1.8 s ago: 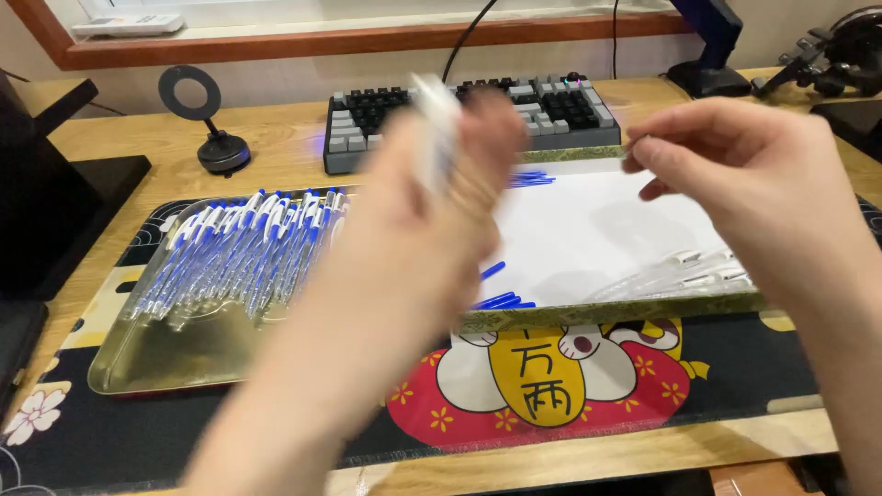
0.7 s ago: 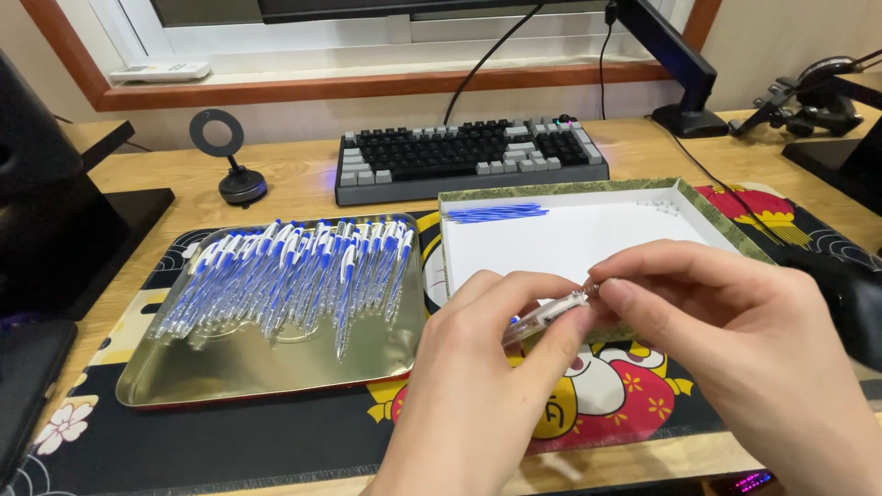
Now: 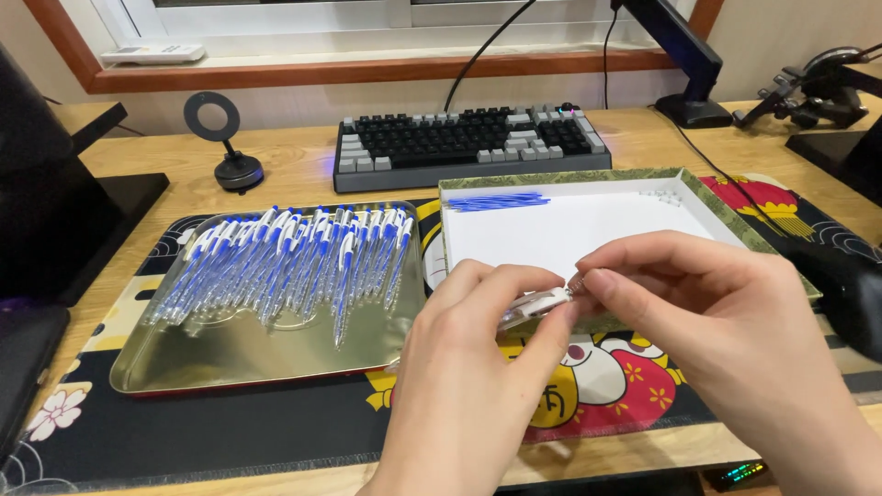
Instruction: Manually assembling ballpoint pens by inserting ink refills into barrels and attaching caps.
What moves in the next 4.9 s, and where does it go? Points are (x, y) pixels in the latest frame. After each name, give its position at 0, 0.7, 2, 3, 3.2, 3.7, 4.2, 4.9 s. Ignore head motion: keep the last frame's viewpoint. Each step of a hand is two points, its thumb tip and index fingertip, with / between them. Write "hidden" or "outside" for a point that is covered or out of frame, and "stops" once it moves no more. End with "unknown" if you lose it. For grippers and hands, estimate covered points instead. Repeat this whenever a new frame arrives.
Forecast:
clear pen barrel with white clip: (529, 309) (519, 310) (476, 306) (397, 245) (270, 75) (398, 204) (493, 270) (488, 270)
thin blue ink refill: hidden hidden hidden (490, 209) (510, 171) (608, 108) (618, 146) (609, 162)
left hand: (571, 309)/(562, 287) (565, 304)/(561, 294) (517, 278)/(528, 258) (345, 145)/(374, 136) outside (471, 173)/(474, 168) (541, 249)/(542, 254) (536, 250)/(539, 249)
right hand: (591, 284)/(580, 279) (586, 282)/(574, 284) (604, 164)/(593, 199) (515, 200)/(525, 204) (525, 188)/(497, 161) (590, 117)/(571, 131) (613, 141)/(604, 126) (589, 171)/(574, 186)

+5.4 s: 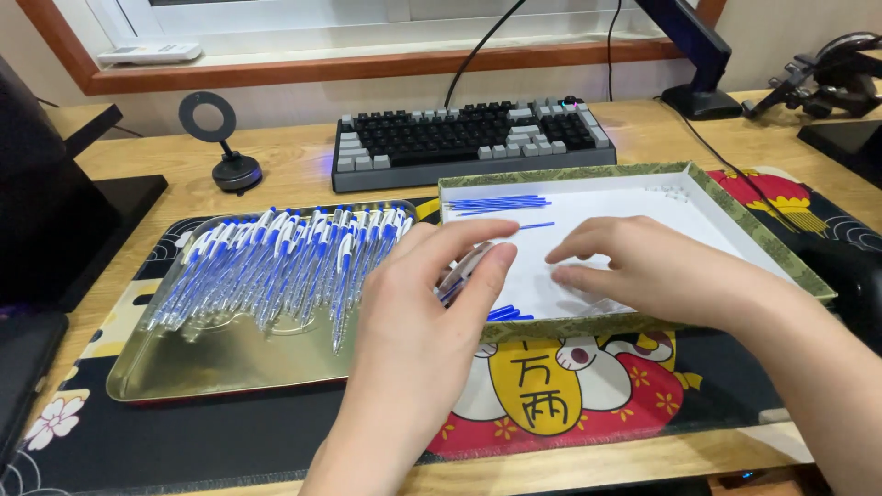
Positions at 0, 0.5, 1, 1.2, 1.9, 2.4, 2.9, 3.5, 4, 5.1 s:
clear pen barrel with white clip: (462, 274) (456, 280) (456, 303) (465, 304) (464, 309) (463, 303) (462, 306) (450, 297) (455, 294) (461, 297)
blue pen plunger cap: hidden hidden hidden hidden hidden (513, 298) (516, 286) (520, 226) (521, 235) (520, 240)
left hand: (504, 251)/(519, 234) (497, 257)/(511, 253) (487, 277)/(512, 277) (498, 279)/(521, 282) (492, 289)/(517, 283) (492, 284)/(508, 279) (493, 287)/(510, 284) (487, 265)/(501, 279) (494, 264)/(504, 265) (501, 265)/(520, 248)
right hand: (555, 276)/(546, 270) (541, 312)/(545, 324) (605, 308)/(593, 313) (601, 307)/(592, 313) (498, 311)/(522, 313) (519, 290)/(523, 300) (535, 291)/(525, 297) (531, 220)/(517, 222) (521, 242)/(502, 238) (538, 235)/(519, 222)

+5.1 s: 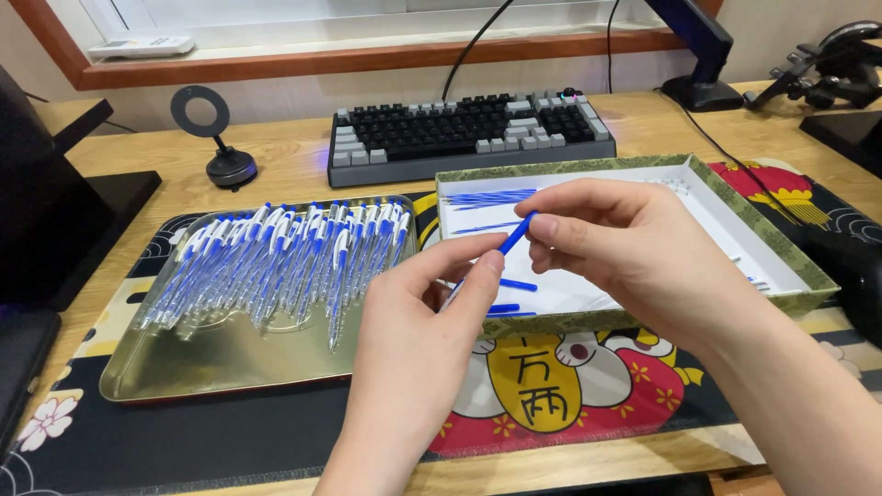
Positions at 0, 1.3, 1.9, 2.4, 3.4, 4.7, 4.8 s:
clear pen barrel with white clip: (456, 292) (452, 301) (473, 308) (479, 302) (495, 248) (248, 251) hidden
blue pen plunger cap: (517, 234) (521, 251) (521, 274) (514, 290) (525, 225) hidden hidden
left hand: (497, 259)/(517, 242) (514, 274)/(505, 249) (527, 286)/(529, 259) (532, 306)/(511, 290) (505, 263)/(500, 235) (282, 223)/(294, 221) (295, 223)/(311, 218)
right hand: (536, 229)/(516, 216) (534, 217)/(549, 259) (518, 256)/(533, 295) (523, 287)/(544, 323) (578, 219)/(549, 221) (629, 283)/(609, 281) (628, 284)/(619, 287)

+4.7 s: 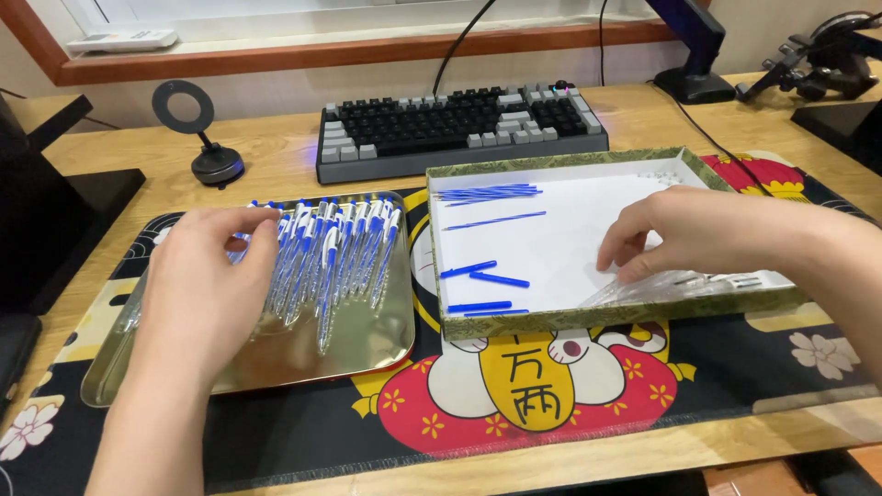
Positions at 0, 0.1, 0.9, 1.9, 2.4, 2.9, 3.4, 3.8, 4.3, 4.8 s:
clear pen barrel with white clip: (627, 285) (627, 285) (524, 199) (493, 218) (478, 217) (476, 219) (461, 199) (459, 199) (420, 186) (420, 198)
thin blue ink refill: (495, 220) (495, 220) (495, 220) (495, 220) (495, 220) (495, 220) (495, 220) (478, 231) (506, 226) (487, 210)
small metal spring: hidden hidden hidden (668, 214) (541, 195) (514, 191) hidden hidden hidden hidden
left hand: (266, 223)/(279, 220) (279, 222)/(296, 217) (493, 226)/(492, 215) (468, 239)/(473, 227) (471, 228)/(486, 209) (472, 235)/(478, 214) (458, 217)/(463, 192) (454, 217)/(462, 194) (426, 202)/(418, 183) (433, 197)/(435, 166)
right hand: (623, 278)/(603, 277) (622, 279)/(613, 283) (550, 165)/(536, 182) (670, 231)/(663, 215) (550, 191)/(541, 189) (518, 193)/(516, 187) (529, 167)/(508, 166) (513, 234)/(503, 242) (540, 247)/(520, 214) (515, 214)/(501, 199)

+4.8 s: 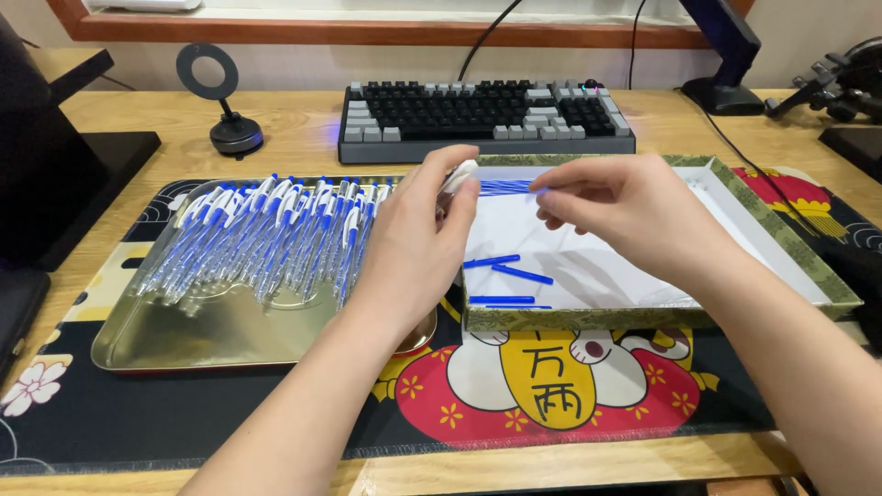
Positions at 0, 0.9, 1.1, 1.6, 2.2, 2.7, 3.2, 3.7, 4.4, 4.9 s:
clear pen barrel with white clip: (458, 180) (469, 209) (473, 213) (451, 191) (447, 197) (451, 202) (461, 213) (465, 218) stops
thin blue ink refill: (543, 194) (572, 138) (569, 139) hidden hidden hidden hidden hidden hidden hidden
blue pen plunger cap: (522, 274) (522, 274) (522, 274) (522, 274) (492, 285) (492, 278) (492, 278) (492, 278) (491, 273) (520, 191)
left hand: (473, 181)/(475, 149) (501, 201)/(501, 208) (511, 201)/(513, 202) (485, 180)/(485, 179) (478, 184)/(480, 187) (481, 188)/(484, 195) (492, 201)/(493, 204) (496, 210)/(497, 217) (497, 209)/(499, 207) (498, 209)/(497, 216)
right hand: (551, 206)/(536, 190) (575, 127)/(574, 127) (571, 130)/(570, 130) (573, 177)/(564, 178) (488, 277)/(480, 281) (743, 162)/(749, 177) (852, 234)/(850, 211) (536, 252)/(521, 249) (498, 278)/(496, 270) (524, 182)/(514, 187)

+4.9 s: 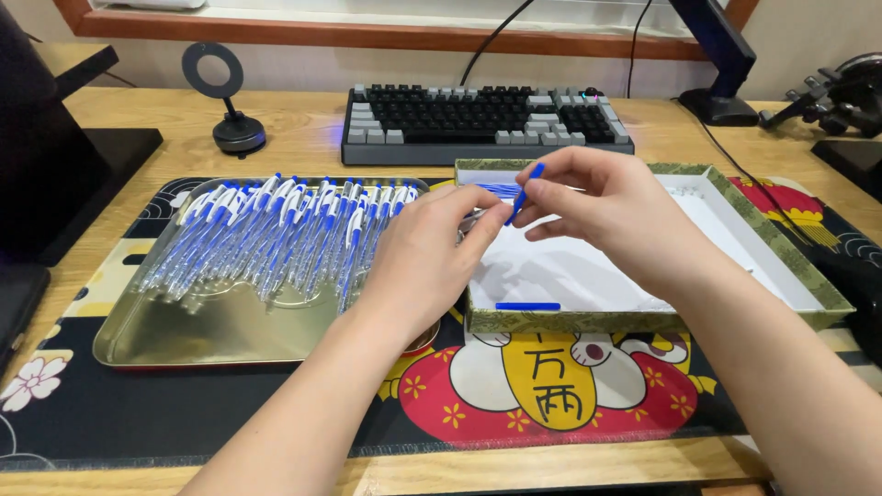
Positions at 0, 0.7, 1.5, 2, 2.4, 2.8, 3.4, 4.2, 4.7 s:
clear pen barrel with white clip: (470, 220) (472, 207) (475, 212) (483, 207) (492, 215) (494, 214) (487, 207) (545, 297) (498, 321)
blue pen plunger cap: (525, 193) (511, 195) (522, 188) (512, 191) (517, 207) (529, 203) (521, 200) (606, 280) (560, 299)
left hand: (504, 209)/(502, 217) (508, 202)/(510, 194) (505, 206)/(514, 192) (505, 208)/(504, 188) (519, 223)/(518, 201) (514, 222)/(506, 205) (505, 218)/(478, 219) (554, 316)/(541, 292) (507, 335)/(486, 323)
right hand: (530, 184)/(520, 189) (526, 192)/(511, 207) (533, 174)/(512, 190) (531, 179)/(518, 173) (527, 197)/(523, 211) (542, 190)/(535, 204) (540, 197)/(521, 213) (658, 288)/(608, 282) (622, 322)/(572, 292)

